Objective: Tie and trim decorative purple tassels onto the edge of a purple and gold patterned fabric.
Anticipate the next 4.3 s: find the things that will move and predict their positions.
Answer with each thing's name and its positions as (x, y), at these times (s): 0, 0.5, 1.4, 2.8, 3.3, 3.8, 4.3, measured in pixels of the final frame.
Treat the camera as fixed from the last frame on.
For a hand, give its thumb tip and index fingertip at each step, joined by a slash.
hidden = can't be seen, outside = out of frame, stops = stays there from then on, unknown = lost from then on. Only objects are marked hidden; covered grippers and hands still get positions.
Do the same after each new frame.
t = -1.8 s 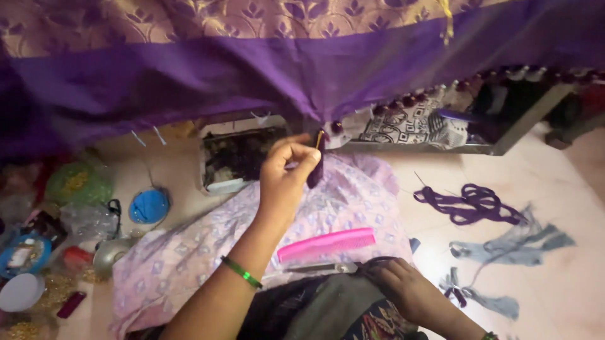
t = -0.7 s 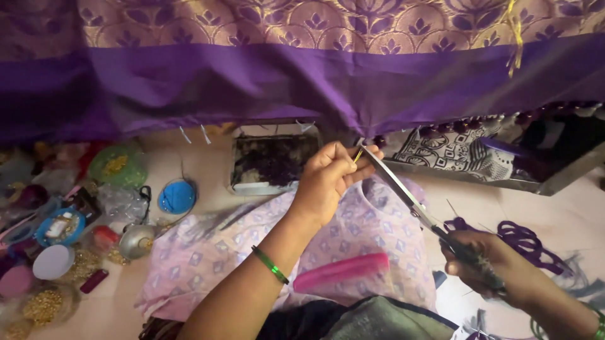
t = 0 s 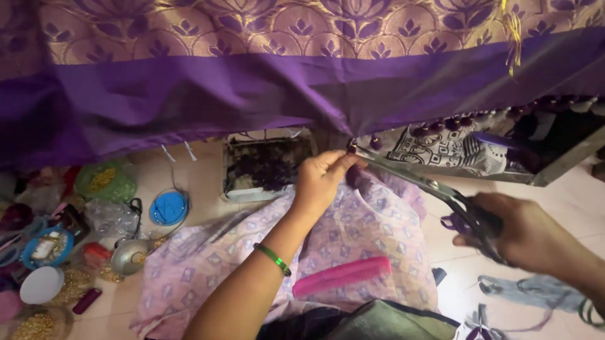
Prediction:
black-handled metal scissors: (439, 190) (416, 167) (367, 297) stops
short purple thread bundle with needle: (354, 172) (356, 171) (329, 219) (300, 182) (393, 205) (401, 199) (387, 169)
left hand: (354, 159)/(360, 160) (355, 158)/(360, 159) (326, 190)/(339, 197) (304, 180)/(299, 173) (325, 193)/(323, 184) (354, 164)/(354, 164) (366, 181)/(362, 179)
right hand: (454, 241)/(470, 222) (435, 223)/(454, 188) (346, 243)/(337, 222) (296, 172)/(292, 170) (442, 181)/(442, 177) (403, 189)/(402, 183) (393, 170)/(385, 162)

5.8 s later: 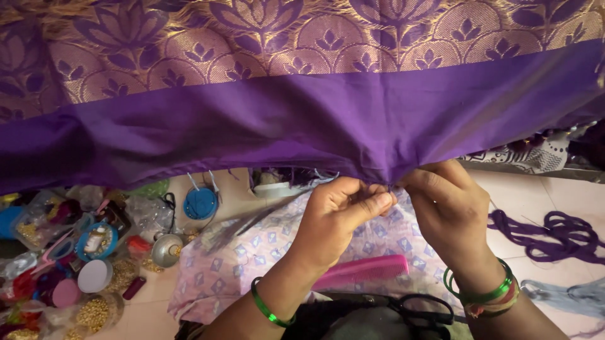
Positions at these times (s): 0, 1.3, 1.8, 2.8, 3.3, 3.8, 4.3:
pink plastic comb: (359, 272) (359, 272) (359, 272) (359, 272) (359, 272) (351, 268) (459, 177)
short purple thread bundle with needle: (403, 188) (380, 204) (424, 168) (384, 194) (389, 193) (377, 181) (383, 188)
left hand: (383, 198)/(387, 199) (398, 175)/(408, 184) (398, 179)/(408, 195) (386, 193)/(398, 199) (382, 173)/(389, 175) (385, 155)/(398, 161) (392, 158)/(402, 164)
right hand: (409, 182)/(404, 175) (435, 182)/(442, 178) (502, 125)/(517, 126) (431, 247)/(414, 218) (393, 188)/(382, 194) (361, 274)/(356, 257) (472, 188)/(460, 168)

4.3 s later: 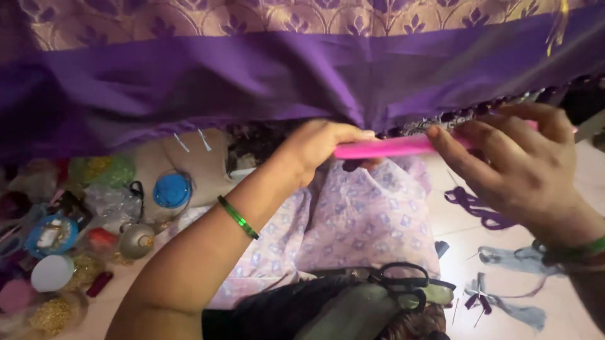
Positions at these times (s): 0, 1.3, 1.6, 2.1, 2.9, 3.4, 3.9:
pink plastic comb: (425, 143) (325, 253) stops
short purple thread bundle with needle: (359, 163) (354, 154) (357, 157) (349, 142) (341, 153) (344, 155) (351, 155)
thin gold thread: hidden hidden hidden hidden (440, 52) (359, 116) (363, 150)
left hand: (366, 133)/(375, 141) (353, 162)/(361, 174) (359, 142)/(365, 136) (349, 144)/(352, 144) (344, 143)/(347, 141) (338, 136)/(348, 140) (348, 140)/(359, 145)
right hand: (437, 155)/(427, 136) (365, 132)/(353, 152) (365, 147)/(352, 157) (515, 69)/(508, 80) (446, 110)/(438, 109) (448, 179)/(418, 182) (386, 185)/(376, 160)

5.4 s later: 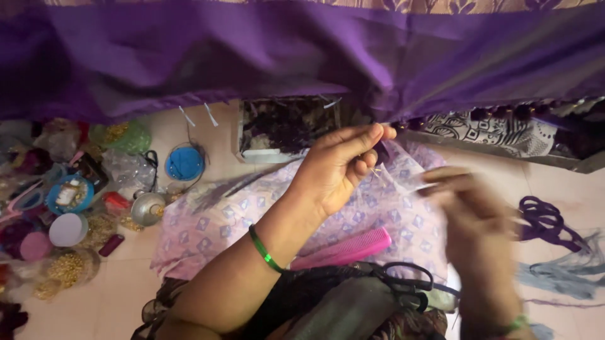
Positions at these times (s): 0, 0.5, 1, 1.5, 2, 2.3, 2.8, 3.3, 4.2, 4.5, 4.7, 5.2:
short purple thread bundle with needle: (381, 151) (378, 151) (379, 146) (375, 150) (383, 139) (382, 140) (380, 142) hidden hidden (388, 135) (385, 138) (382, 144)
thin gold thread: (397, 183) (382, 174) (381, 167) (381, 159) (386, 127) (368, 119) (384, 138) (380, 130) (378, 128) (391, 128) (387, 136) (385, 127)
left hand: (374, 130)/(387, 131) (373, 128)/(386, 133) (375, 131)/(385, 134) (382, 132)/(387, 132) (387, 142)/(391, 140) (366, 128)/(366, 116) (378, 143)/(382, 138) (376, 139)/(377, 134) (376, 139)/(374, 130) (380, 141)/(379, 137) (381, 143)/(382, 138) (365, 123)/(362, 128)

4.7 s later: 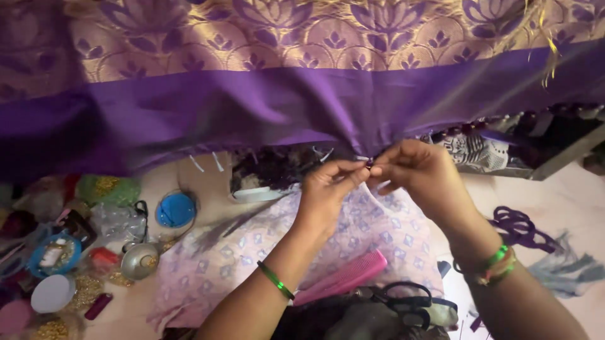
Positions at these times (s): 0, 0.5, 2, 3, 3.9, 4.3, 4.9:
left hand: (366, 173)/(366, 168) (350, 157)/(348, 161) (367, 179)/(365, 175) (365, 180)/(361, 179) (354, 177)/(369, 155) (355, 168)/(351, 166) (358, 168)/(357, 170)
right hand: (379, 169)/(377, 167) (377, 166)/(373, 165) (383, 167)/(381, 152) (389, 173)/(389, 159) (377, 182)/(375, 179) (384, 175)/(374, 166) (381, 179)/(378, 170)

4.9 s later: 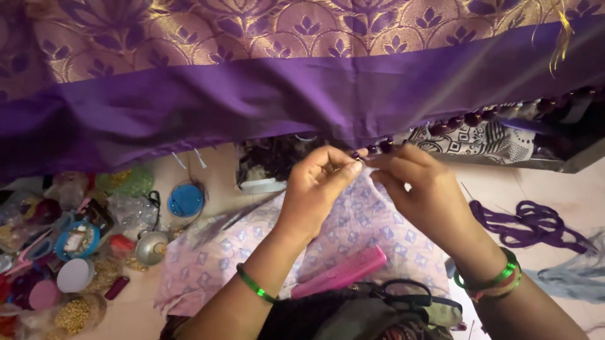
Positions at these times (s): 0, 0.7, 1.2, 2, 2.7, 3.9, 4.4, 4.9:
black-handled metal scissors: (371, 290) (371, 290) (371, 290) (371, 290) (377, 300) (449, 219) (424, 173) (399, 169)
short purple thread bundle with needle: (355, 162) (349, 172) (349, 185) (328, 179) (336, 161) (332, 151) (341, 157) (340, 161)
thin gold thread: (362, 160) (345, 150) (369, 166) (351, 162) (343, 153) hidden hidden hidden
left hand: (353, 164)/(352, 166) (347, 163)/(342, 161) (358, 167)/(356, 160) (331, 165)/(329, 167) (338, 172)/(335, 170) (333, 133)/(334, 123) (341, 154)/(346, 151) (338, 157)/(345, 157)
right hand: (378, 175)/(374, 165) (363, 166)/(352, 154) (373, 177)/(367, 158) (364, 175)/(363, 171) (429, 338)/(412, 310) (466, 269)/(477, 252) (446, 227)/(466, 195) (416, 219)/(440, 185)

